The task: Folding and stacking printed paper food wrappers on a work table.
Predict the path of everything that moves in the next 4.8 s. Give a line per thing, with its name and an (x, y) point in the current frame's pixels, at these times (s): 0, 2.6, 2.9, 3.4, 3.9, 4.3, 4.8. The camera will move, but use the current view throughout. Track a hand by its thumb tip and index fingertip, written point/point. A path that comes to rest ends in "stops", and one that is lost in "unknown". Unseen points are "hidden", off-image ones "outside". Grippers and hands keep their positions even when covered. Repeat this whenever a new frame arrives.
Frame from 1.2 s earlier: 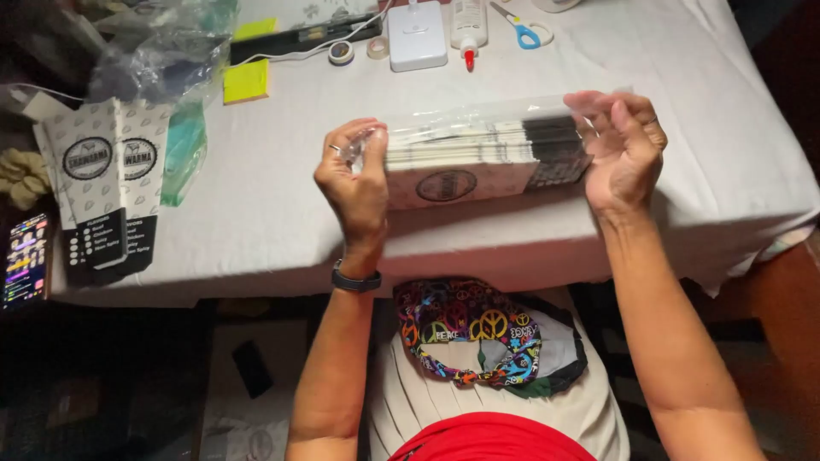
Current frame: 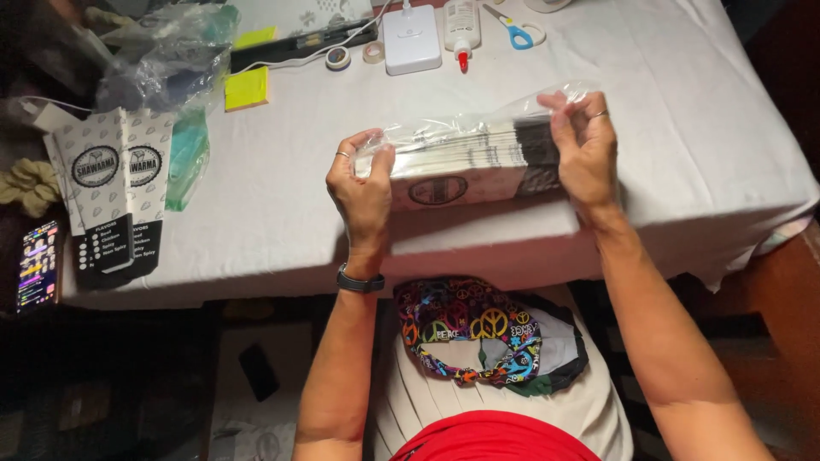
clear plastic pack of shawarma wrappers: (471, 164) hidden (294, 178) (307, 198) (114, 161) (127, 193) (141, 200)
fanned stack of printed shawarma wrappers: (113, 192) (157, 184) (140, 192) (150, 195) outside outside (4, 196)
left hand: (386, 148)/(380, 135) (161, 201)/(116, 200) (143, 218)/(81, 226) (153, 212)/(126, 217) outside outside (13, 210)/outside

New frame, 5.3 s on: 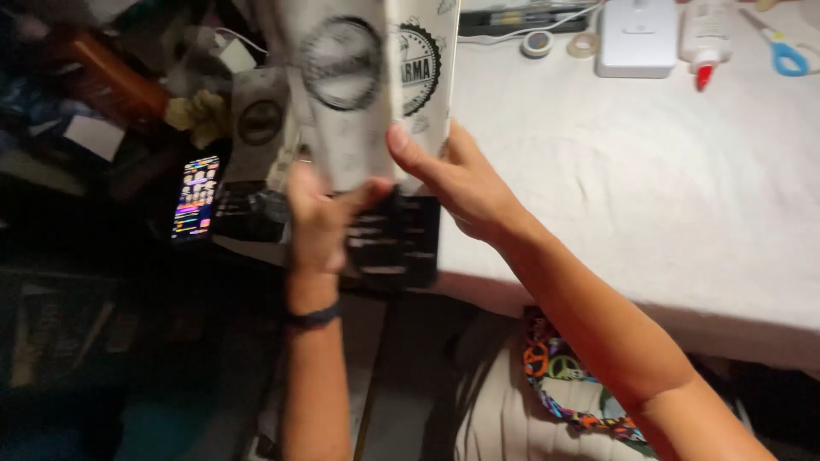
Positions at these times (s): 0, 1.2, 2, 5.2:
clear plastic pack of shawarma wrappers: (263, 147) (263, 147) (212, 114) (290, 154)
fanned stack of printed shawarma wrappers: (372, 122) (675, 175) stops
green plastic pack of paper bags: (352, 116) (352, 116) (324, 91) (298, 61)
left hand: (404, 173)/(361, 154) (321, 182)/(235, 123) (236, 209)/(184, 150) (320, 200)/(244, 155)
right hand: (394, 130)/(387, 125) (501, 146)/(494, 107) (362, 65)/(369, 61) (776, 198)/(762, 178)

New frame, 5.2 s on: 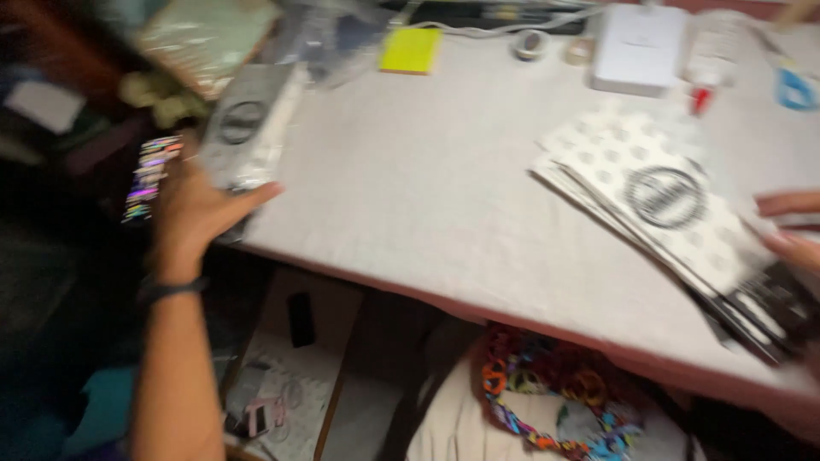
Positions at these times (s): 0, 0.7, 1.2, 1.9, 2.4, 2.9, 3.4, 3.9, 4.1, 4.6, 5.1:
fanned stack of printed shawarma wrappers: (673, 218) (635, 201) (639, 221) (645, 222) (602, 189) (743, 260) stops
printed shawarma wrapper: hidden hidden hidden hidden hidden (679, 263) (733, 326) (735, 322) (723, 313) (749, 344) (749, 344)
left hand: (278, 194)/(195, 136) (439, 231)/(429, 206) (666, 275)/(581, 219) (604, 261)/(597, 228) (574, 239)/(560, 164) (596, 264)/(621, 259) (655, 278)/(653, 241) (639, 338)/(641, 332) (634, 306)/(619, 318) (545, 197)/(543, 160) (581, 163)/(575, 169)
right hand: (769, 237)/(759, 213) (660, 311)/(733, 237) (668, 265)/(710, 232) (659, 277)/(647, 241) (793, 284)/(807, 261) outside outside (759, 365)/(769, 353) (754, 357)/(763, 348) (723, 334)/(731, 321) (759, 317)/(767, 299)

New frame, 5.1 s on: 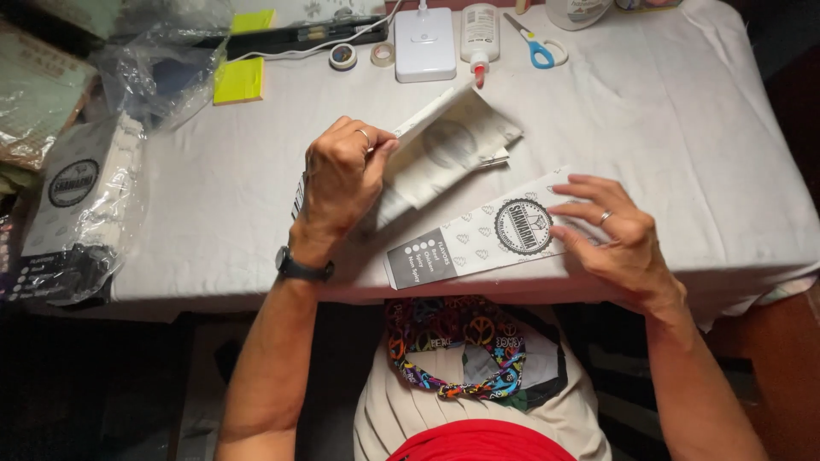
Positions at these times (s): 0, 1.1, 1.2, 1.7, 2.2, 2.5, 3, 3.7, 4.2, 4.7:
colorful peace-sign headband: (455, 346) (455, 346) (455, 346) (455, 346) (455, 346) (455, 346) (455, 346) (455, 346) (428, 344) (440, 361)
thin bunch of nested shawarma wrappers: (429, 151) (641, 297) (668, 315) (551, 281) (541, 289) (535, 296) (626, 355) (545, 292) (432, 264) (331, 316)
printed shawarma wrapper: hidden (533, 202) (533, 207) (533, 233) stops
left hand: (392, 143)/(392, 149) (472, 192)/(462, 205) (484, 224)/(463, 231) (516, 274)/(508, 279) (522, 287)/(507, 274) (526, 287)/(510, 275) (469, 166)/(453, 164) (529, 305)/(508, 282) (335, 283)/(345, 275) (233, 342)/(236, 331)

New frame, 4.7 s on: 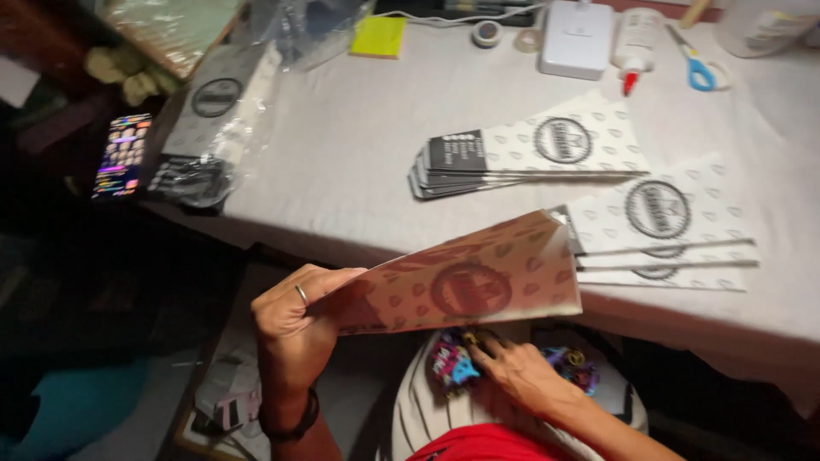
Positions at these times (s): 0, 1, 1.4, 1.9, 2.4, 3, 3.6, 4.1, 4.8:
colorful peace-sign headband: (493, 361) outside stops
thin bunch of nested shawarma wrappers: (455, 284) (410, 252) (647, 248) (630, 228) (607, 230) (792, 436) (633, 312) (638, 299) (753, 429)
printed shawarma wrapper: hidden hidden hidden hidden hidden (637, 173) (647, 208) (647, 208) hidden
left hand: (358, 284)/(361, 274) (329, 276)/(336, 270) (546, 210)/(544, 202) (596, 205)/(594, 194) (600, 200)/(583, 188) (576, 145)/(570, 152) (626, 283)/(609, 284) (621, 278)/(606, 265) (586, 148)/(561, 143)
right hand: (500, 374)/(464, 344) (475, 147)/(447, 143) (769, 206)/outside (707, 210)/(737, 176) (615, 207)/(627, 191) outside (701, 309)/(683, 308) (664, 270)/(669, 257) outside

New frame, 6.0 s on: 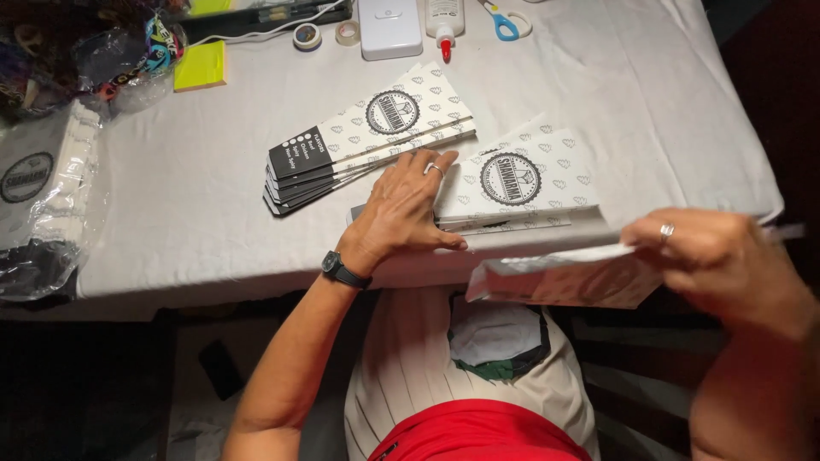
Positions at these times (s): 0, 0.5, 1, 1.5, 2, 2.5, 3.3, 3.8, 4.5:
thin bunch of nested shawarma wrappers: (589, 275) (657, 144) (641, 143) (641, 143) (641, 139) (675, 83) (486, 199) (479, 212) (640, 372)
left hand: (468, 249)/(456, 153) (451, 242)/(455, 154) (428, 244)/(438, 160) (437, 227)/(431, 180) (439, 232)/(426, 183) (460, 121)/(454, 94) (456, 197)/(457, 197) (458, 187)/(454, 183) (432, 152)/(426, 157)
right hand: (665, 262)/(637, 242) (555, 195)/(542, 115) (529, 235)/(479, 157) (449, 224)/(439, 179) (622, 175)/(626, 153) (665, 56)/(673, 53) (492, 178)/(501, 194) (490, 182)/(489, 176) (716, 431)/(709, 386)

